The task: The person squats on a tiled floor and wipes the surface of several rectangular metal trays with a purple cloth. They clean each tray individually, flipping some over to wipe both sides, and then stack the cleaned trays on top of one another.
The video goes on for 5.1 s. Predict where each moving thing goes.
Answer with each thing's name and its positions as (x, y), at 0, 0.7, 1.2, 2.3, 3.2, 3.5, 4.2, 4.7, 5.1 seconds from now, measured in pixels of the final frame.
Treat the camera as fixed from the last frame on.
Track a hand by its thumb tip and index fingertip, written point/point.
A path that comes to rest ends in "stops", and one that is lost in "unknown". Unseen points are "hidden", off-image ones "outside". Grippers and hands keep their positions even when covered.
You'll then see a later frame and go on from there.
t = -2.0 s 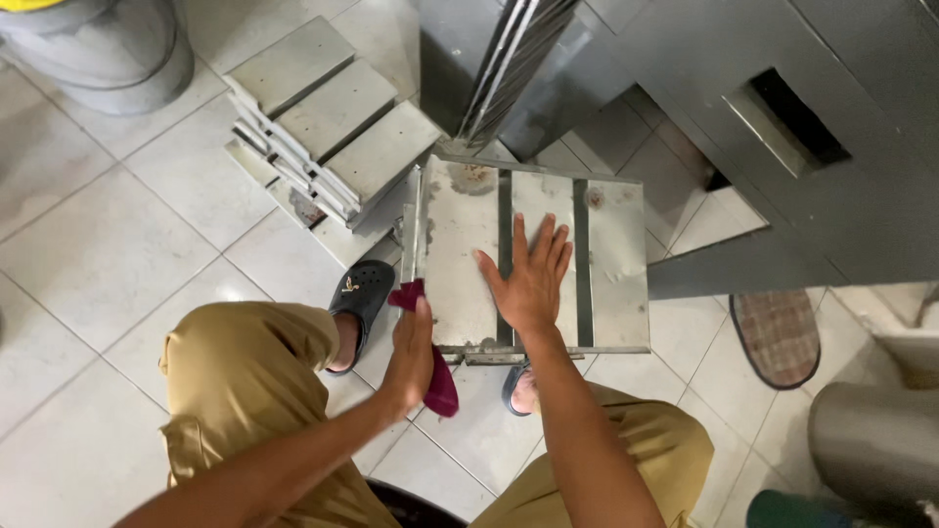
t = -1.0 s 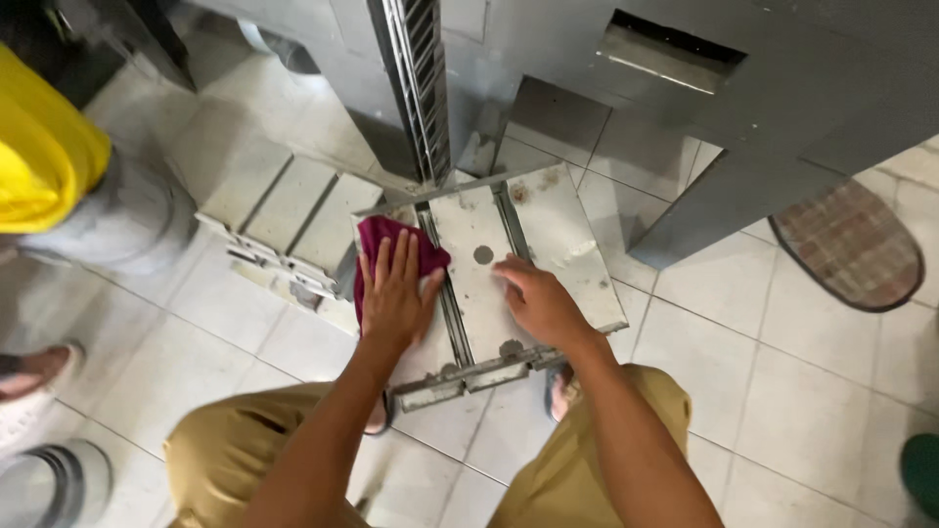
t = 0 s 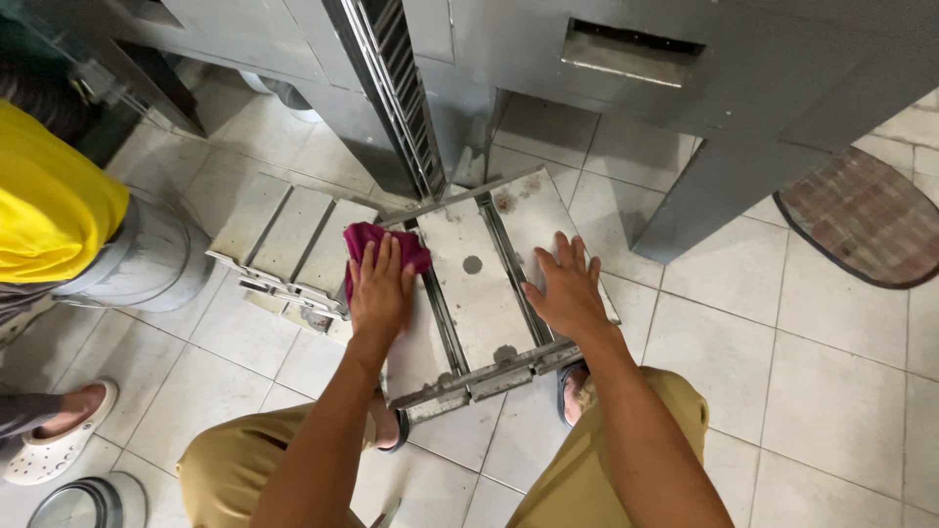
purple cloth: (384, 255) (414, 273) (435, 294) (481, 261) (452, 314) (442, 304) (440, 273) (412, 292) (396, 318)
left hand: (412, 268)/(397, 242) (402, 270)/(410, 273) (399, 233)/(414, 265) (410, 249)/(411, 229) (401, 285)/(405, 295) (404, 288)/(402, 288) (355, 277)/(342, 254) (259, 301)/(218, 290) (319, 297)/(314, 309)
right hand: (526, 288)/(538, 255) (526, 285)/(539, 255) (465, 350)/(463, 251) (509, 256)/(516, 258) (520, 287)/(529, 255) (515, 291)/(528, 248) (546, 231)/(570, 210) (571, 230)/(607, 221) (463, 258)/(476, 241)

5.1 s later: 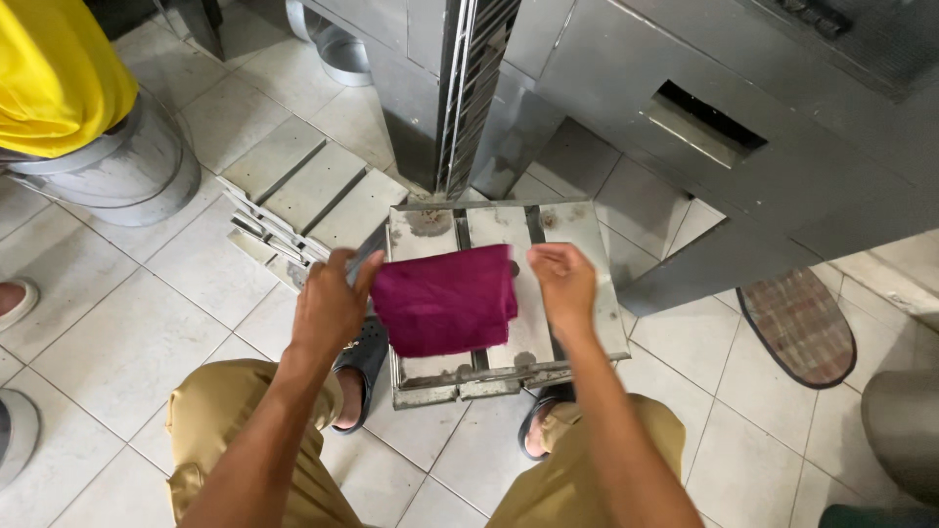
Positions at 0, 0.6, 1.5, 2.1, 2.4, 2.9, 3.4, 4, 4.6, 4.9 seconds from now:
purple cloth: (445, 299) (432, 247) (427, 323) (423, 242) (420, 282) (440, 333) (482, 345) (569, 339) (470, 341) (512, 295)
left hand: (382, 257)/(361, 267) (371, 285)/(365, 277) (360, 259)/(364, 256) (332, 246)/(331, 238) (340, 244)/(339, 230) (408, 297)/(412, 267) (410, 294)/(405, 259) (409, 294)/(408, 257) (408, 287)/(406, 262) (414, 292)/(405, 259)
right hand: (525, 261)/(538, 250) (394, 262)/(407, 220) (389, 361)/(391, 301) (390, 267)/(389, 207) (389, 317)/(374, 286) (434, 352)/(411, 314) (473, 367)/(466, 330) (554, 353)/(558, 320) (455, 361)/(438, 330) (505, 311)/(502, 275)

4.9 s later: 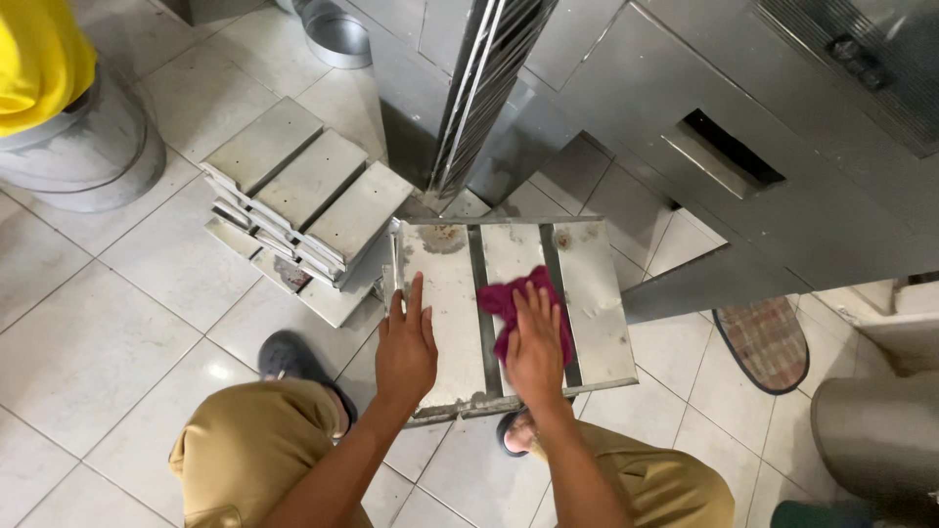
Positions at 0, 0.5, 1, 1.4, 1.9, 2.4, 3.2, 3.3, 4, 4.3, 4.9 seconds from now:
purple cloth: (527, 315) (488, 239) (594, 255) (595, 255) (518, 246) (469, 260) (455, 263) (455, 270) (457, 252) (464, 252) (468, 354)
left hand: (427, 313)/(417, 277) (461, 321)/(415, 274) (447, 308)/(419, 270) (436, 305)/(416, 269) (434, 307)/(414, 270) (433, 308)/(412, 271) (433, 312)/(414, 277) (431, 311)/(412, 275) stops
right hand: (519, 331)/(516, 294) (477, 272)/(454, 236) (589, 285)/(591, 248) (587, 282)/(595, 247) (487, 266)/(489, 229) (457, 258)/(472, 243) (453, 213)/(459, 217) (452, 217)/(465, 233) (446, 223)/(463, 232) (424, 250)/(466, 251) (442, 357)/(460, 369)

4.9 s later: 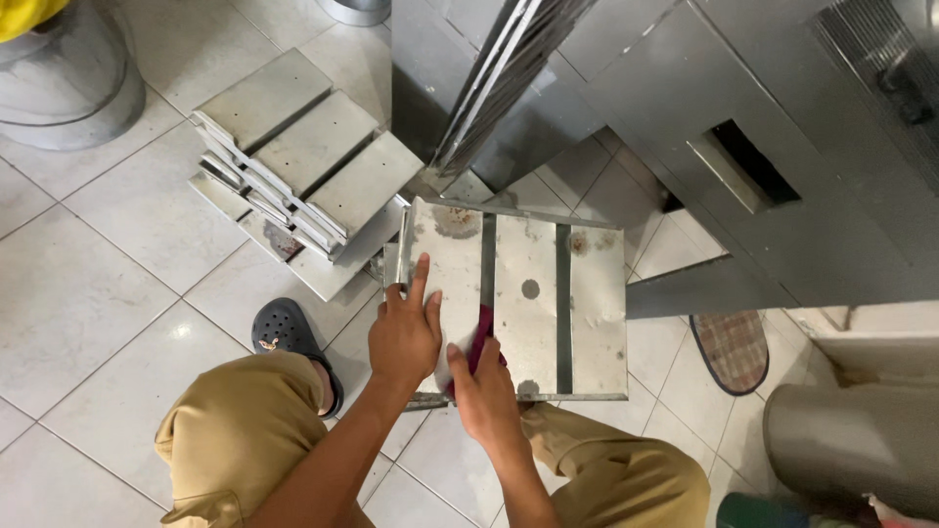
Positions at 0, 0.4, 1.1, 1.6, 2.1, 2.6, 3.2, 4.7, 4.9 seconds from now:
purple cloth: (480, 345) (474, 309) (488, 338) (492, 233) (473, 367) (468, 302) (509, 278) (603, 300) (605, 248)
right hand: (456, 345)/(468, 358) (464, 249)/(475, 269) (460, 343)/(467, 359) (457, 229)/(480, 233) (464, 405)/(458, 373) (460, 338)/(455, 307) (510, 314)/(498, 276) (585, 322)/(598, 292) (589, 265)/(602, 239)

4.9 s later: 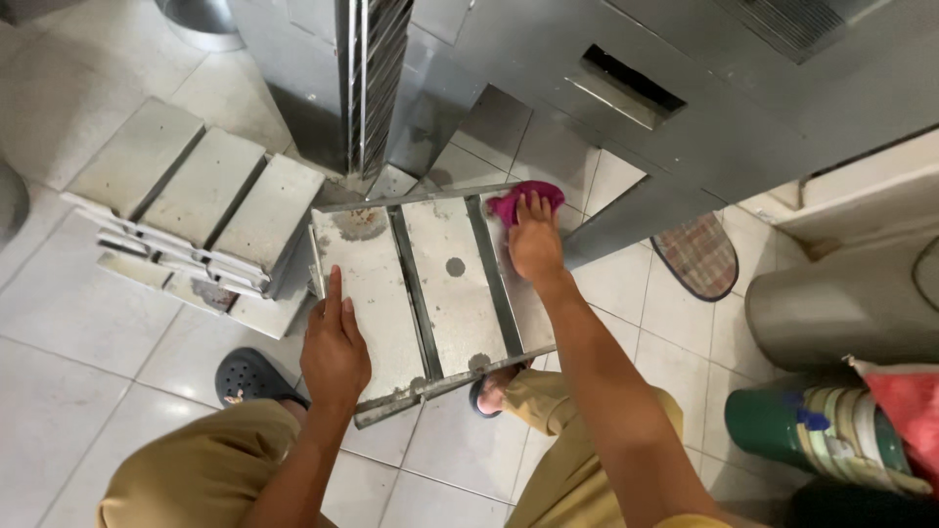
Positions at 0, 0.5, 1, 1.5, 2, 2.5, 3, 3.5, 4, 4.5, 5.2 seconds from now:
purple cloth: (525, 205) (442, 264) (515, 311) (562, 309) (421, 359) (384, 352) (358, 227) (389, 360) (330, 254) (430, 250) (462, 332)
left hand: (348, 304)/(334, 269) (345, 306)/(333, 270) (345, 305)/(332, 270) (344, 305)/(326, 275) (330, 316)/(306, 322) (307, 323)/(304, 315) (315, 332)/(301, 301) (305, 341)/(285, 314) (309, 334)/(295, 304) (320, 340)/(312, 305) (341, 325)/(339, 305)
right hand: (515, 227)/(521, 197) (434, 287)/(430, 263) (504, 351)/(506, 313) (571, 331)/(570, 300) (409, 395)/(396, 364) (372, 390)/(353, 359) (353, 251)/(332, 217) (387, 399)/(367, 364) (336, 289)/(300, 267) (438, 284)/(413, 249) (440, 371)/(437, 328)

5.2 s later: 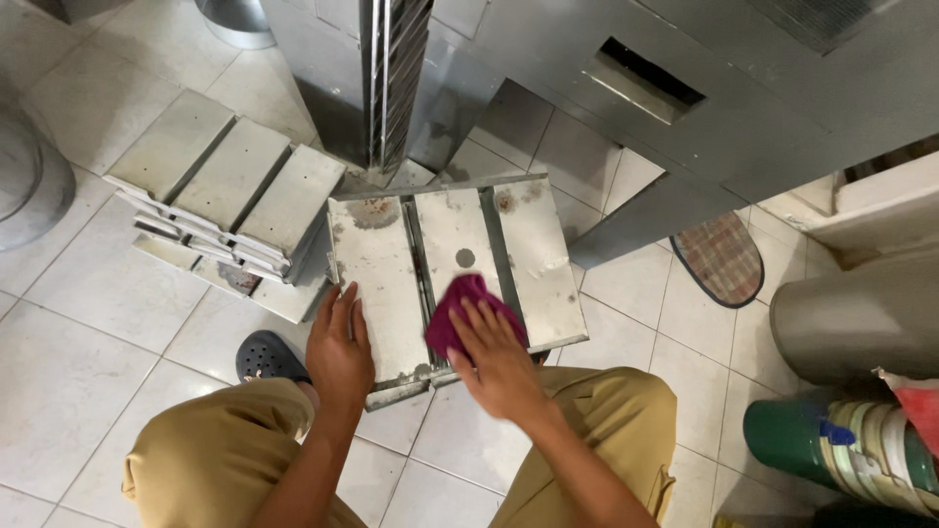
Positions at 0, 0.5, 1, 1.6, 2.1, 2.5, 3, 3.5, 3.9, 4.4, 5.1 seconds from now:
purple cloth: (472, 318) (465, 239) (546, 273) (549, 302) (547, 288) (576, 319) (625, 305) (660, 208) (616, 157) (396, 166) (400, 201)
rust-stained slotted metal tray: (456, 277) (460, 277) (456, 277) (458, 279) (456, 280) (457, 279) (491, 292) (492, 261) (495, 232) (498, 208) (506, 222)
left hand: (357, 305)/(356, 287) (357, 305)/(356, 286) (355, 307)/(356, 287) (356, 307)/(358, 289) (354, 304)/(338, 285) (363, 317)/(355, 339) (392, 303)/(397, 357) (326, 281)/(345, 337) (391, 305)/(325, 184) (359, 266)/(318, 141) (382, 298)/(344, 174)
right hand: (450, 355)/(449, 314) (433, 278)/(438, 237) (538, 297)/(545, 267) (531, 314)/(543, 282) (551, 283)/(565, 266) (587, 303)/(574, 306) (638, 306)/(625, 300) (662, 207)/(668, 228) (630, 169)/(637, 147) (371, 220)/(352, 207) (371, 255)/(342, 226)

